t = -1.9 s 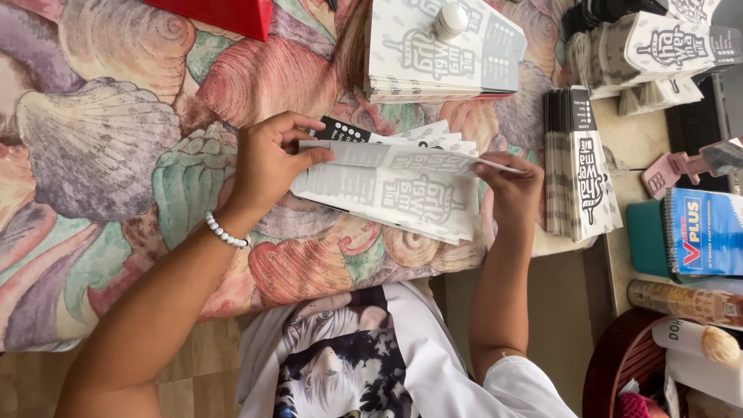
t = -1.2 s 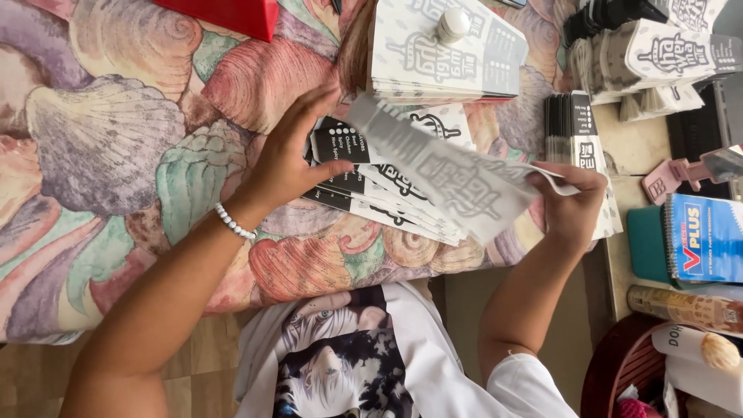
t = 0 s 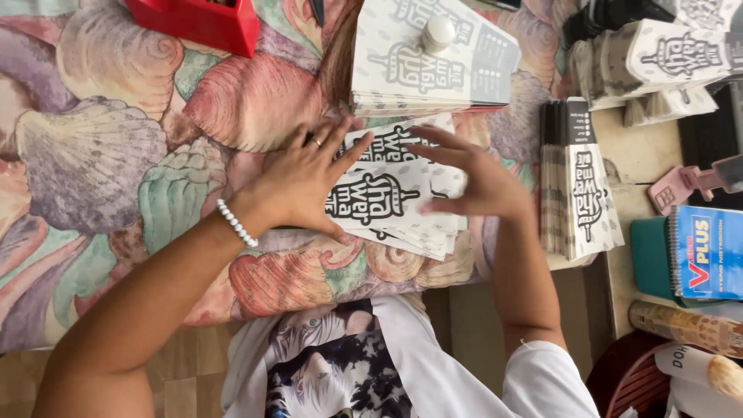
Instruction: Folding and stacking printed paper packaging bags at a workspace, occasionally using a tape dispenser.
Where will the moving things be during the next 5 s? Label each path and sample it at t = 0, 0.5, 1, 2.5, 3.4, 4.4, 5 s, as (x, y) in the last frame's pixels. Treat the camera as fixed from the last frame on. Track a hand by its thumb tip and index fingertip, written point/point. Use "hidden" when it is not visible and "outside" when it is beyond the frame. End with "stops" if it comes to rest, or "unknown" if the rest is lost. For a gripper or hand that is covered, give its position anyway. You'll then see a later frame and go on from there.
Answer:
bundle of folded black-and-white printed paper bags: (366, 192) (370, 195) (365, 137) (365, 191) (372, 188) (357, 165) (378, 157)
left hand: (346, 249)/(370, 133) (336, 231)/(363, 145) (382, 250)/(292, 162) (373, 217)/(351, 192) (392, 230)/(355, 197) (383, 234)/(359, 216) (324, 185)/(331, 134)
right hand: (417, 213)/(404, 145) (366, 190)/(359, 159) (404, 156)/(409, 149) (384, 202)/(407, 159) (388, 220)/(397, 162) (395, 171)/(383, 141) (419, 203)/(405, 114)

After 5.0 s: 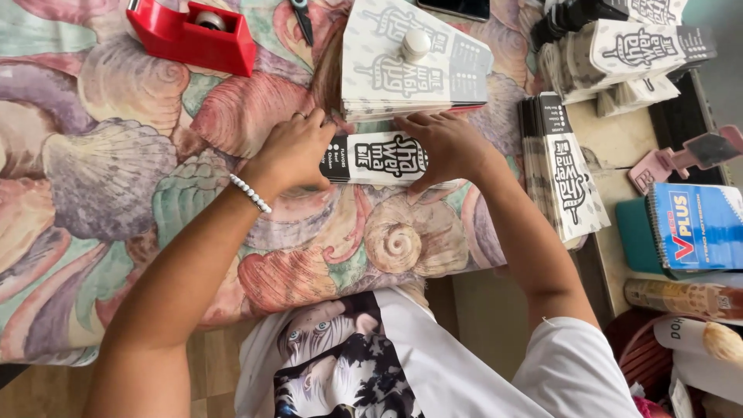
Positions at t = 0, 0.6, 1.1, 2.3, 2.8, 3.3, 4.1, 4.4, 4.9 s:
left hand: (324, 187)/(327, 141) (322, 181)/(324, 148) (324, 186)/(323, 145) (318, 189)/(315, 157) (318, 179)/(317, 151) (316, 177)/(319, 149) (341, 172)/(352, 146) (341, 174)/(347, 164) (345, 184)/(345, 170)
right hand: (412, 196)/(393, 117) (415, 196)/(392, 126) (439, 201)/(457, 104) (368, 187)/(356, 137) (364, 192)/(354, 138) (357, 182)/(355, 138) (361, 180)/(361, 143) (395, 182)/(390, 178) (402, 188)/(398, 170)

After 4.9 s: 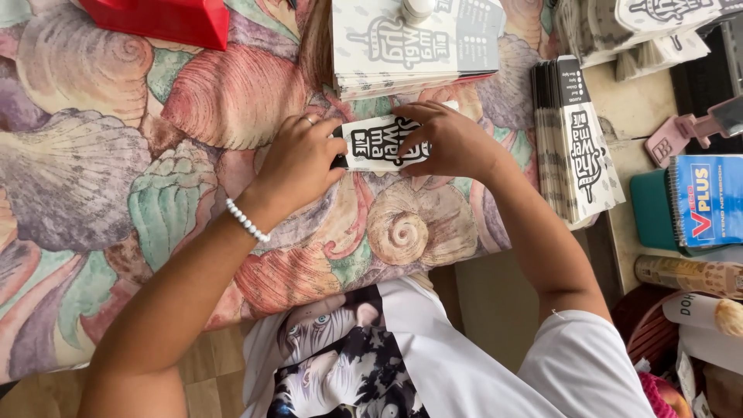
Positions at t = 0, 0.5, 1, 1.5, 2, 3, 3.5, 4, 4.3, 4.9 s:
left hand: (342, 172)/(341, 156) (342, 174)/(343, 158) (351, 162)/(343, 150) (345, 163)/(358, 142) (347, 175)/(347, 150) (347, 170)/(349, 151) (356, 169)/(351, 153) (333, 166)/(356, 139) stops
right hand: (405, 175)/(400, 156) (406, 174)/(395, 143) (422, 167)/(411, 155) (415, 176)/(403, 167) (394, 173)/(393, 167) (395, 175)/(378, 131) (406, 177)/(398, 169) (403, 159)/(381, 135) (386, 140)/(361, 121) (459, 122)/(449, 105)

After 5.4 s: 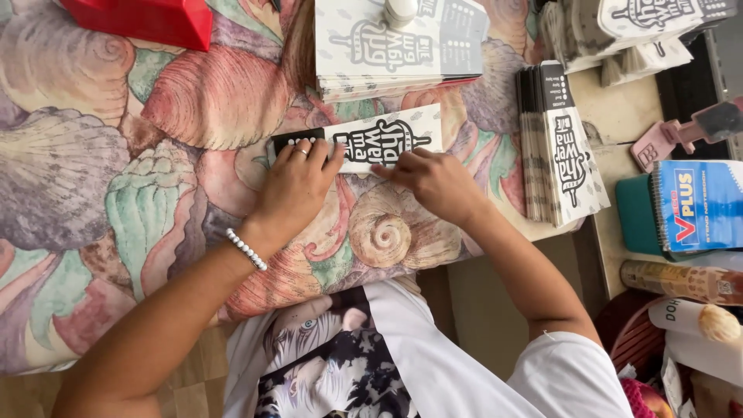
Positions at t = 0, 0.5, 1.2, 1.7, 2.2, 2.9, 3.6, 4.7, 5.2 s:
left hand: (325, 169)/(337, 151) (323, 185)/(351, 165) (316, 165)/(326, 170) (312, 174)/(319, 150) (315, 172)/(326, 143) (312, 165)/(318, 156) (300, 167)/(297, 125) (304, 166)/(300, 121) (305, 164)/(301, 120)
right hand: (395, 173)/(379, 169) (414, 182)/(412, 176) (410, 183)/(414, 170) (407, 181)/(380, 118) (411, 177)/(381, 117) (340, 176)/(338, 126) (370, 181)/(368, 129) (329, 165)/(327, 121) (434, 171)/(425, 106)

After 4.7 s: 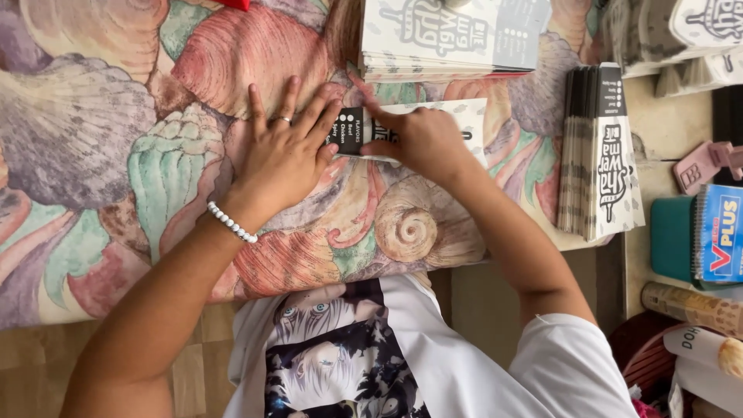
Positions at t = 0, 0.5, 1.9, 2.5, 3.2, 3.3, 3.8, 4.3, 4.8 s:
bundle of folded black-and-white printed paper bags: (389, 132) (394, 132) (386, 141) (395, 133) (389, 136) (393, 136) (408, 124) (415, 62) (393, 72)
left hand: (339, 148)/(339, 99) (341, 146)/(340, 98) (355, 138)/(347, 71) (306, 138)/(272, 69) (286, 164)/(252, 111) (290, 164)/(256, 110) (399, 112)/(347, 20) (349, 109)/outside (399, 107)/(372, 121)
right hand: (364, 150)/(365, 102) (470, 168)/(470, 97) (381, 129)/(383, 106) (382, 126)/(386, 105) (382, 126)/(383, 102) (381, 125)/(382, 103) (396, 116)/(396, 101) (437, 73)/(450, 63) (399, 111)/(394, 83)

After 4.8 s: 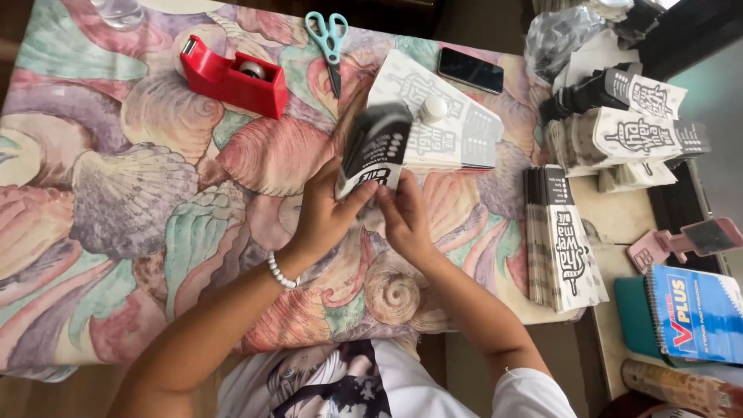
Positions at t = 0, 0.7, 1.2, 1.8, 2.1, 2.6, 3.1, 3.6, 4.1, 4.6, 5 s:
bundle of folded black-and-white printed paper bags: (374, 160) (340, 210) (342, 211) (343, 215) (343, 216) (342, 216) (342, 216) stops
left hand: (377, 182)/(357, 192) (336, 201)/(327, 206) (341, 208)/(330, 197) (342, 210)/(330, 200) (342, 211)/(333, 197) (338, 211)/(331, 198) stops
right hand: (379, 187)/(375, 168) (364, 195)/(365, 200) (359, 191)/(363, 174) (367, 191)/(371, 190) (362, 186)/(371, 170) (369, 188)/(382, 159) (368, 198)/(380, 168) (371, 192)/(379, 158) (358, 206)/(362, 174) (354, 203)/(363, 165) (360, 202)/(373, 173)

